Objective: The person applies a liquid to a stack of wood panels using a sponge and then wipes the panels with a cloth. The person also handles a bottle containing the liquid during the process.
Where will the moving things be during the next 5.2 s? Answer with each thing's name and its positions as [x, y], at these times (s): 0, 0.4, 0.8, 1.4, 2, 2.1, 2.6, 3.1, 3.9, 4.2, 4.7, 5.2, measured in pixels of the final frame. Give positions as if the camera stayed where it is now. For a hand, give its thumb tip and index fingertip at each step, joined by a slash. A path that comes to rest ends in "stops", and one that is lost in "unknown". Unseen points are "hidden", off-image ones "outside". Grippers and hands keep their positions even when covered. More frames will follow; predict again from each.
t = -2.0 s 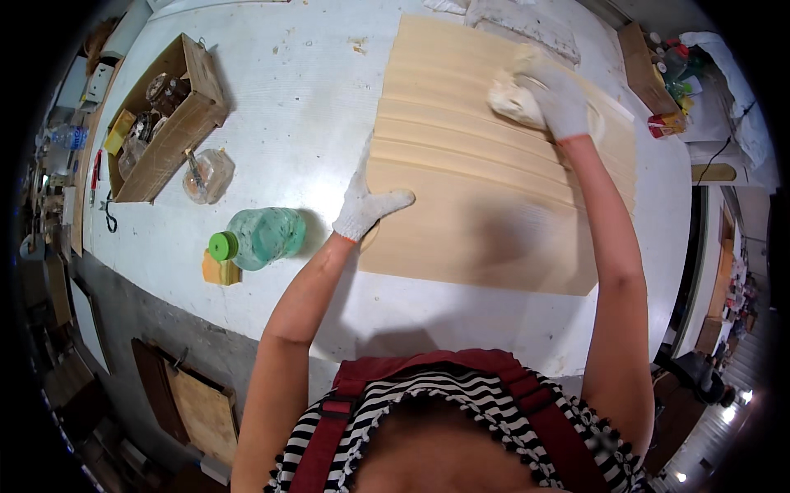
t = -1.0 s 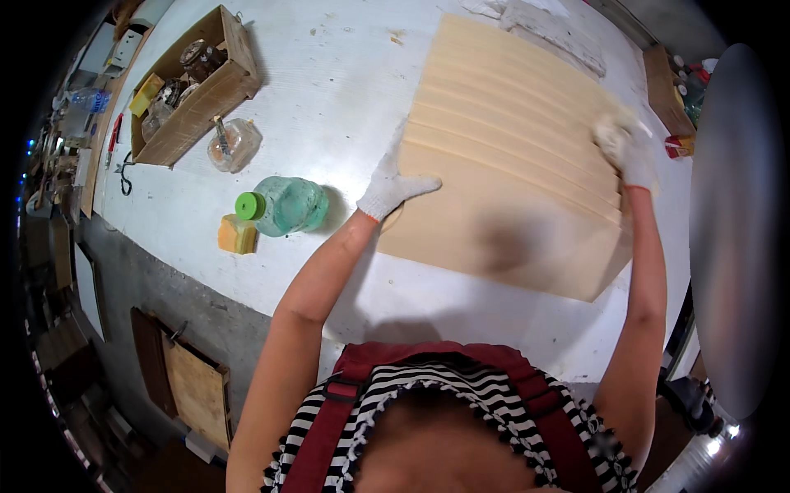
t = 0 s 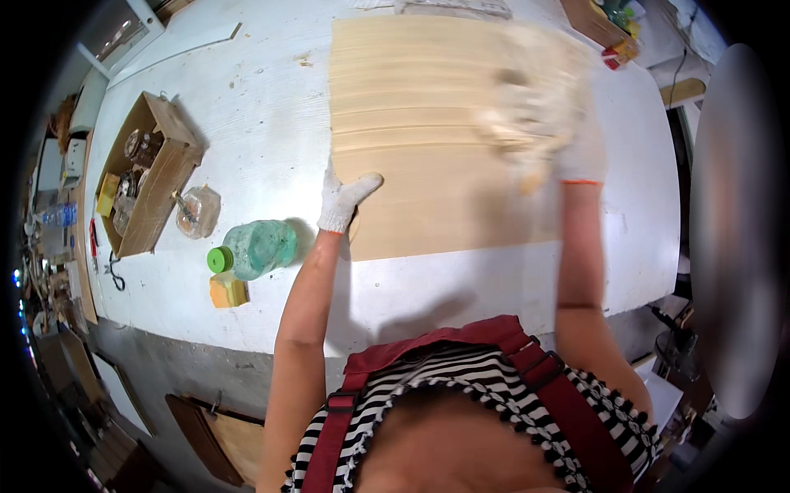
stack of light wood panels: [451, 136] [473, 144] [475, 131] stops
cream wiping cloth: [531, 105] [472, 96] [492, 146] [517, 173] [514, 178] [516, 184] [510, 208] [546, 218] [499, 197] [480, 207] [589, 156] [601, 160]
green plastic bottle: [257, 248] [257, 248] [257, 248] [258, 246] [253, 257] [272, 273] [484, 275] [493, 286] [440, 275] [430, 278] [263, 190] [263, 192]
left hand: [380, 177]/[364, 147] [375, 174]/[362, 149] [359, 191]/[336, 166] [273, 254]/[245, 259] [269, 258]/[236, 247] [289, 279]/[253, 258] [486, 308]/[467, 230] [494, 288]/[495, 242] [422, 251]/[444, 237] [412, 275]/[428, 230] [280, 193]/[242, 180] [365, 236]/[313, 215]
right hand: [540, 107]/[532, 91] [461, 115]/[469, 114] [486, 186]/[497, 156] [501, 200]/[525, 167] [511, 196]/[521, 173] [515, 195]/[521, 173] [524, 195]/[503, 172] [550, 221]/[518, 178] [497, 196]/[465, 156] [472, 188]/[450, 163] [593, 153]/[594, 129] [606, 149]/[618, 127]

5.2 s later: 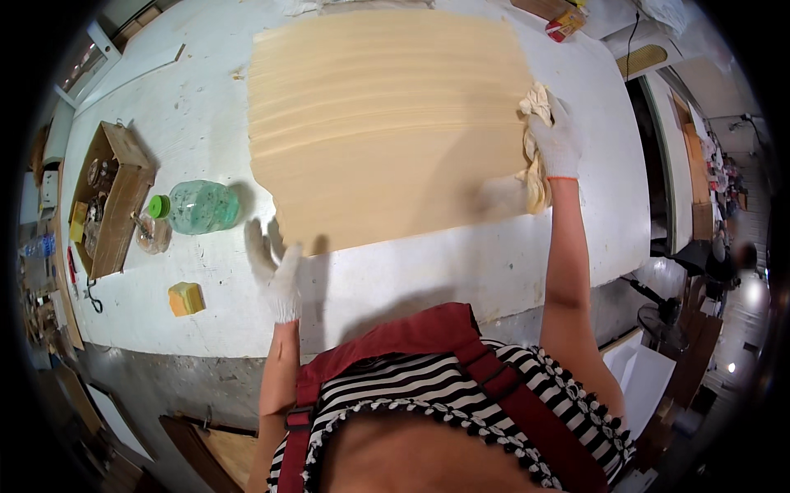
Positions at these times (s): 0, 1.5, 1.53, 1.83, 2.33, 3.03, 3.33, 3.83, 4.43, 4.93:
stack of light wood panels: [393, 127] [390, 125] [391, 125] [393, 126] [378, 126] [391, 135] [374, 121] [384, 110] [369, 115] [366, 112]
cream wiping cloth: [535, 129] [506, 89] [497, 89] [549, 101] [504, 92] [284, 113] [411, 107] [257, 141] [352, 39] [287, 49]
left hand: [289, 239]/[245, 225] [312, 192]/[275, 170] [311, 192]/[274, 170] [311, 191]/[273, 170] [316, 190]/[283, 170] [322, 189]/[274, 160] [320, 189]/[273, 160] [322, 188]/[277, 160] [319, 189]/[272, 160] [315, 191]/[272, 161]
right hand: [538, 117]/[550, 93] [513, 102]/[505, 88] [506, 103]/[498, 89] [549, 103]/[549, 88] [501, 97]/[494, 83] [259, 105]/[248, 89] [419, 114]/[408, 85] [261, 157]/[256, 140] [351, 42]/[352, 29] [282, 57]/[285, 42]

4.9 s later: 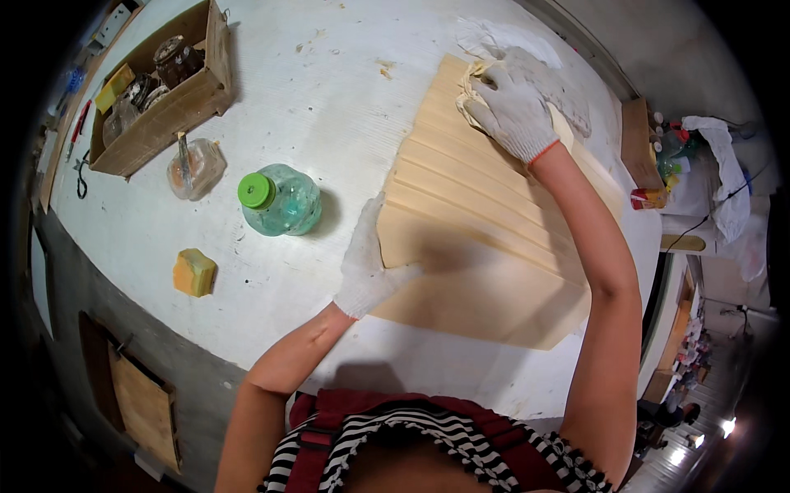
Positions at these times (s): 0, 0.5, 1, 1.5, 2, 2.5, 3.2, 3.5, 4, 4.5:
stack of light wood panels: [494, 210] [493, 213] [493, 209] [487, 210] [495, 211] [493, 209] [486, 210] [496, 225] [507, 217] [504, 223]
cream wiping cloth: [474, 99] [465, 95] [569, 165] [540, 130] [470, 77] [529, 114] [513, 106] [479, 69] [614, 218] [576, 191]
left hand: [420, 263]/[393, 202] [419, 262]/[395, 200] [418, 263]/[394, 202] [420, 268]/[392, 202] [421, 267]/[393, 201] [420, 260]/[397, 204] [415, 259]/[389, 198] [418, 267]/[395, 214] [401, 263]/[379, 219] [405, 261]/[380, 214]
right hand: [467, 104]/[474, 88] [459, 95]/[464, 81] [565, 143]/[569, 134] [530, 108]/[530, 100] [442, 30]/[443, 29] [503, 79]/[504, 69] [485, 70]/[493, 58] [415, 48]/[418, 48] [614, 178]/[617, 177] [539, 168]/[538, 147]

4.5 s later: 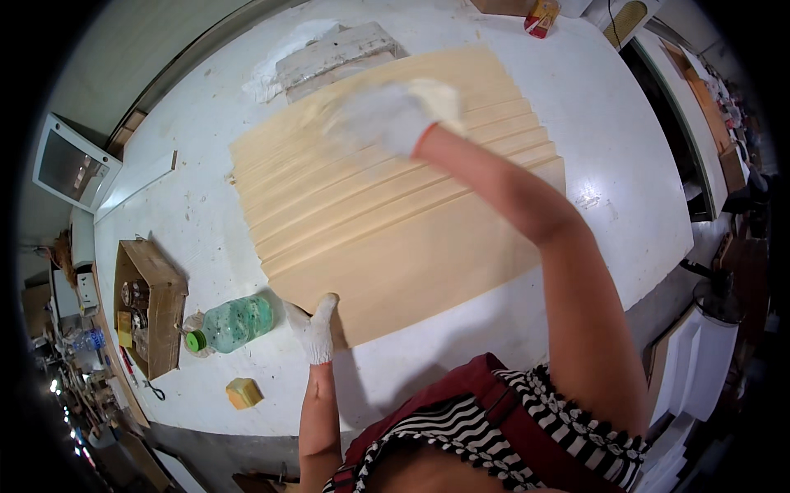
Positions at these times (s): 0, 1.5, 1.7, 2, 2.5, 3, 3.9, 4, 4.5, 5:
cream wiping cloth: [426, 101] [537, 94] [532, 94] [533, 92] [532, 94] [550, 101] [532, 96] [533, 96] [583, 77] [535, 105]
right hand: [368, 126]/[356, 111] [522, 73]/[531, 69] [510, 59]/[507, 63] [502, 66]/[504, 64] [497, 64]/[503, 75] [520, 70]/[523, 71] [498, 64]/[503, 66] [499, 67]/[504, 68] [528, 67]/[531, 63] [502, 66]/[503, 65]

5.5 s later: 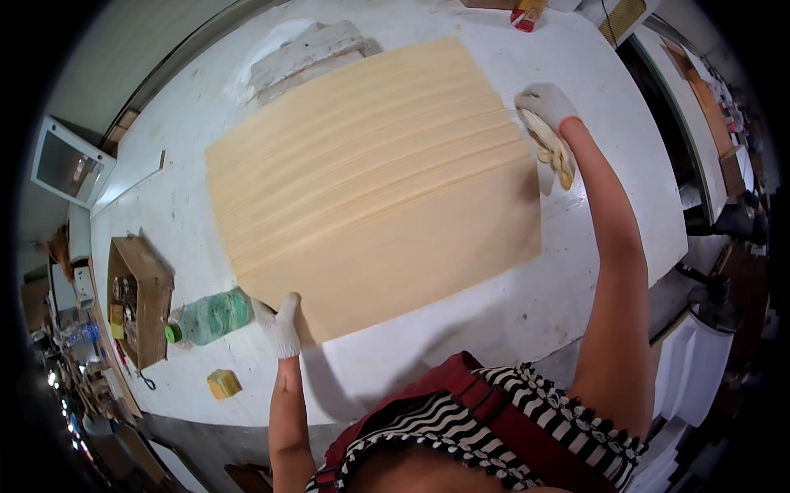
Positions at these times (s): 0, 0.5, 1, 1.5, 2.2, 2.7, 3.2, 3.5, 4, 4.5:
stack of light wood panels: [377, 185] [374, 189] [373, 190] [373, 190] [372, 191] [373, 196] [375, 191] [375, 193] [370, 204] [372, 196]
cream wiping cloth: [546, 142] [562, 197] [555, 196] [545, 196] stops
yellow sponge: [223, 383] [223, 383] [223, 383] [228, 387] [486, 114] [484, 104] [373, 136] [564, 95] [478, 119] [437, 122]
left hand: [292, 297]/[261, 278] [299, 312]/[264, 301] [241, 381]/[218, 400] [251, 386]/[223, 383] [304, 272]/[226, 272] [305, 276]/[228, 273] [301, 276]/[231, 275] [303, 283]/[268, 264] [307, 294]/[278, 278] [303, 288]/[273, 270]
right hand: [518, 102]/[522, 101] [566, 147]/[566, 120] [518, 228]/[515, 202] [328, 390]/[321, 339] [481, 122]/[496, 93] [485, 106]/[499, 92] [375, 145]/[392, 128] [558, 102]/[569, 84] [468, 125]/[476, 96] [444, 131]/[445, 94]

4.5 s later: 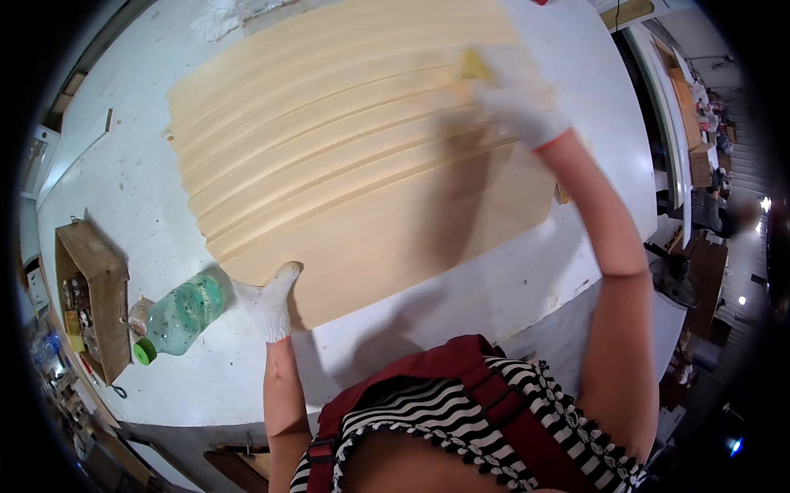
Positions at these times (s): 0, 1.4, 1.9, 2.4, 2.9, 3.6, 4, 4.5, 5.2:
stack of light wood panels: [364, 148] [370, 146] [377, 141] [380, 141] [372, 138] [377, 145] [357, 150] [381, 135] [360, 141]
yellow sponge: [470, 74] [541, 28] [150, 103] [550, 6] outside [378, 11] [503, 29] [185, 178] [508, 75]
left hand: [295, 262]/[253, 242] [296, 257]/[259, 239] [300, 257]/[261, 240] [302, 256]/[259, 237] [305, 254]/[252, 222] [300, 252]/[254, 230] [293, 261]/[246, 238] [296, 247]/[250, 227] [297, 245]/[255, 223]
right hand: [481, 86]/[484, 46] [520, 29]/[526, 22] [155, 110]/[158, 81] outside [297, 16]/[312, 5] [373, 18]/[382, 9] [488, 23]/[499, 25] [186, 200]/[188, 175] [488, 84]/[501, 78]

